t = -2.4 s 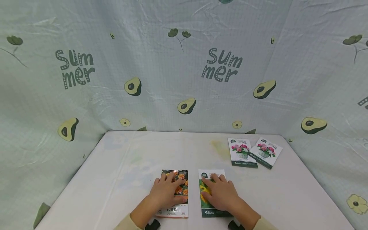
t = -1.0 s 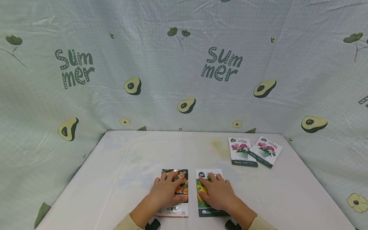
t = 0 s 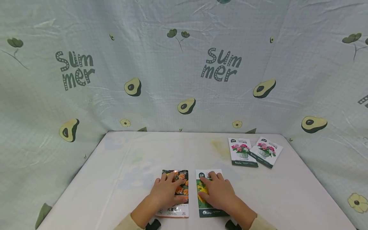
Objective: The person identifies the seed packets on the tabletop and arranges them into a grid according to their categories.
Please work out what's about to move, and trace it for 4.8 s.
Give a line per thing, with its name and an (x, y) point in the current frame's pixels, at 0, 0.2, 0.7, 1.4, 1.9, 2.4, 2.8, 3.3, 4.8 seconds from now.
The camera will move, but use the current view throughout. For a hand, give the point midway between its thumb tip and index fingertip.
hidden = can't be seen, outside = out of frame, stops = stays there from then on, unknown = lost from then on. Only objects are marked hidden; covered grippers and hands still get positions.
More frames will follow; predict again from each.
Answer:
right hand: (196, 187) (197, 186) (203, 176) (217, 160) (223, 150) (227, 145) (230, 144) (230, 144) (228, 147)

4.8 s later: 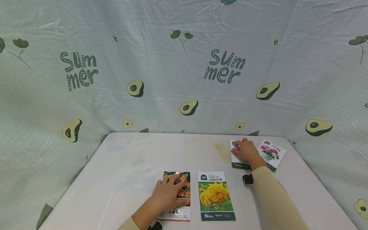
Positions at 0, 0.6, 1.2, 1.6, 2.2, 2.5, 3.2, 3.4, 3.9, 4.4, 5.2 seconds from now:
pink flower seed packet: (243, 155) (243, 154) (243, 155) (242, 154) (239, 154) (238, 154) (236, 154) (235, 154) (232, 154) (230, 154) (226, 153)
right hand: (231, 149) (231, 149) (231, 148) (230, 149) (229, 149) (227, 149) (225, 148) (224, 147) (222, 147) (220, 147) (217, 147)

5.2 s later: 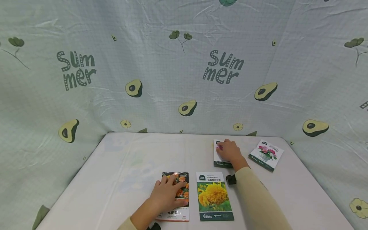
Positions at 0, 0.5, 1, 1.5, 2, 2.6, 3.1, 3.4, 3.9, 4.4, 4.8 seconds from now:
pink flower seed packet: (225, 153) (223, 154) (221, 153) (219, 153) (218, 153) (216, 152) (214, 152) (212, 152) (210, 153) (207, 152) (206, 152)
right hand: (215, 147) (213, 147) (212, 147) (210, 147) (209, 147) (207, 146) (205, 146) (203, 146) (200, 146) (198, 147) (196, 146)

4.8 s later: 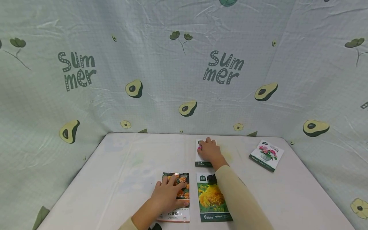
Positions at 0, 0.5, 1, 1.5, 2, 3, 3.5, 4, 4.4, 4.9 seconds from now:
pink flower seed packet: (206, 153) (203, 153) (202, 153) (200, 153) (198, 153) (193, 153) (190, 154) (187, 153) (185, 153) (182, 154)
right hand: (197, 147) (194, 147) (192, 146) (190, 146) (188, 147) (183, 147) (180, 147) (177, 147) (175, 147) (172, 147)

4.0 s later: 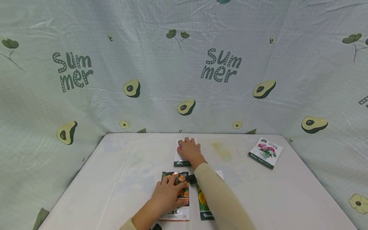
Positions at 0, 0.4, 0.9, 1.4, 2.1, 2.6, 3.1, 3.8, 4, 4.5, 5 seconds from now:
pink flower seed packet: (186, 152) (184, 152) (181, 153) (178, 153) stops
right hand: (176, 146) (174, 146) (171, 146) (169, 147) (168, 146) (167, 146) (173, 138) (191, 133) (198, 134) (219, 136) (239, 139)

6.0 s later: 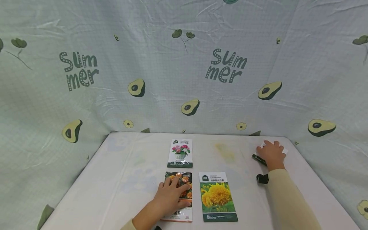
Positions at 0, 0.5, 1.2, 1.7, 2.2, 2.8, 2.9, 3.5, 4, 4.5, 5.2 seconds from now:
pink flower seed packet: (270, 155) (270, 154) (269, 153) (266, 154) (262, 153) (259, 153) (258, 153) (255, 152) (251, 152) (248, 151) (243, 151)
right hand: (260, 145) (260, 148) (258, 147) (256, 147) (252, 148) (248, 147) (248, 146) (247, 145) (243, 145) unknown

